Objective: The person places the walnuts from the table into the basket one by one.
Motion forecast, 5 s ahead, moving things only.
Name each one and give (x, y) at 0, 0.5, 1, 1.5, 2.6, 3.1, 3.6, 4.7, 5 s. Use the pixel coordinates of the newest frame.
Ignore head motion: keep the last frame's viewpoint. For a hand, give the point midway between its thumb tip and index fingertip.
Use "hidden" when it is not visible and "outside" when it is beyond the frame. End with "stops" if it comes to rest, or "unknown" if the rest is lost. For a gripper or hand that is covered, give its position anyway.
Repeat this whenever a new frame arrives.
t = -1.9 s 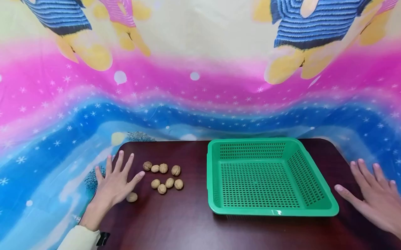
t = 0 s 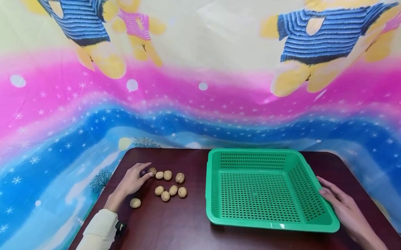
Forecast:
dark brown walnut: (152, 172) (152, 172) (152, 172) (157, 167) (225, 163) (240, 173) (246, 185) stops
green plastic basket: (264, 190) (259, 188) stops
left hand: (152, 168) (152, 172) (152, 172) (158, 167) (226, 164) (243, 174) (249, 186) (250, 181) (250, 178)
right hand: (323, 183) (315, 180) (313, 180) (313, 180) (313, 180) (313, 180) (312, 180) stops

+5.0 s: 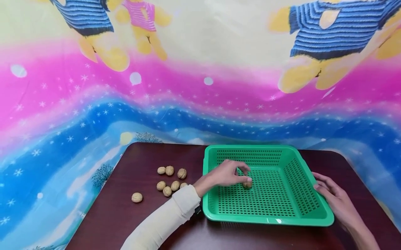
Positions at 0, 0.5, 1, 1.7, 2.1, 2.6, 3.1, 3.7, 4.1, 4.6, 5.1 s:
light brown walnut: (161, 170) (161, 170) (161, 170) (160, 171) (161, 171) (164, 164) (180, 159) (215, 158) (231, 163) (239, 174) (238, 185)
left hand: (253, 176) (235, 157) (177, 156) (164, 169) (162, 171) (165, 164) (182, 159) (218, 158) (234, 163) (242, 176) (241, 187)

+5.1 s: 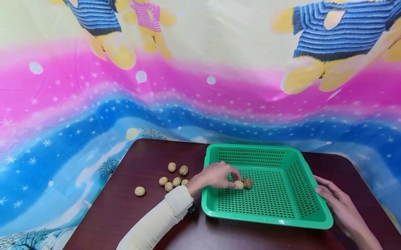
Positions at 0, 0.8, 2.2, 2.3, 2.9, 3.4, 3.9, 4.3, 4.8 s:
light brown walnut: (239, 185) (228, 201) stops
light brown walnut: (172, 167) (172, 167) (172, 167) (172, 167) (172, 167) (173, 166) (184, 155) (205, 153) (230, 161)
left hand: (241, 187) (242, 182) (177, 159) (176, 161) (174, 167) (174, 165) (186, 155) (208, 152) (233, 162)

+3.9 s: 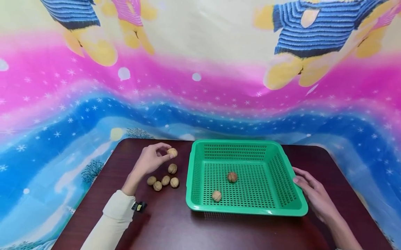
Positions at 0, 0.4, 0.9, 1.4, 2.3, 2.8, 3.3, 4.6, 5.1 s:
light brown walnut: (172, 153) (193, 150) (217, 157) (232, 181) (229, 191) stops
left hand: (174, 153) (196, 149) (221, 158) (236, 182) (236, 178) (206, 152) (185, 154) (175, 169) (176, 164)

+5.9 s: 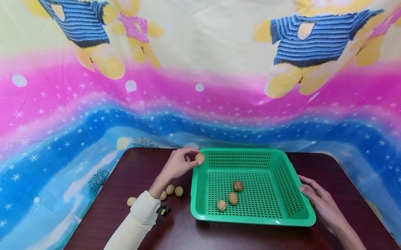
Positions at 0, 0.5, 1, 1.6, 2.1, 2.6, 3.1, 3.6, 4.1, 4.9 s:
light brown walnut: (200, 158) (221, 162) (229, 166) (230, 172) (232, 178) stops
left hand: (203, 158) (225, 162) (233, 166) (235, 172) (235, 171) (215, 153) (178, 164) (143, 182) (133, 201) (136, 204)

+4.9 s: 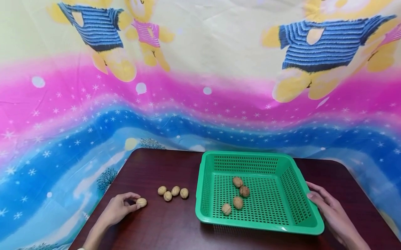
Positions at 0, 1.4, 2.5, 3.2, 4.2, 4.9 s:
light brown walnut: (142, 203) (206, 170) (235, 182) (226, 200) stops
left hand: (142, 203) (209, 171) (237, 183) (237, 182) (193, 161) (163, 183)

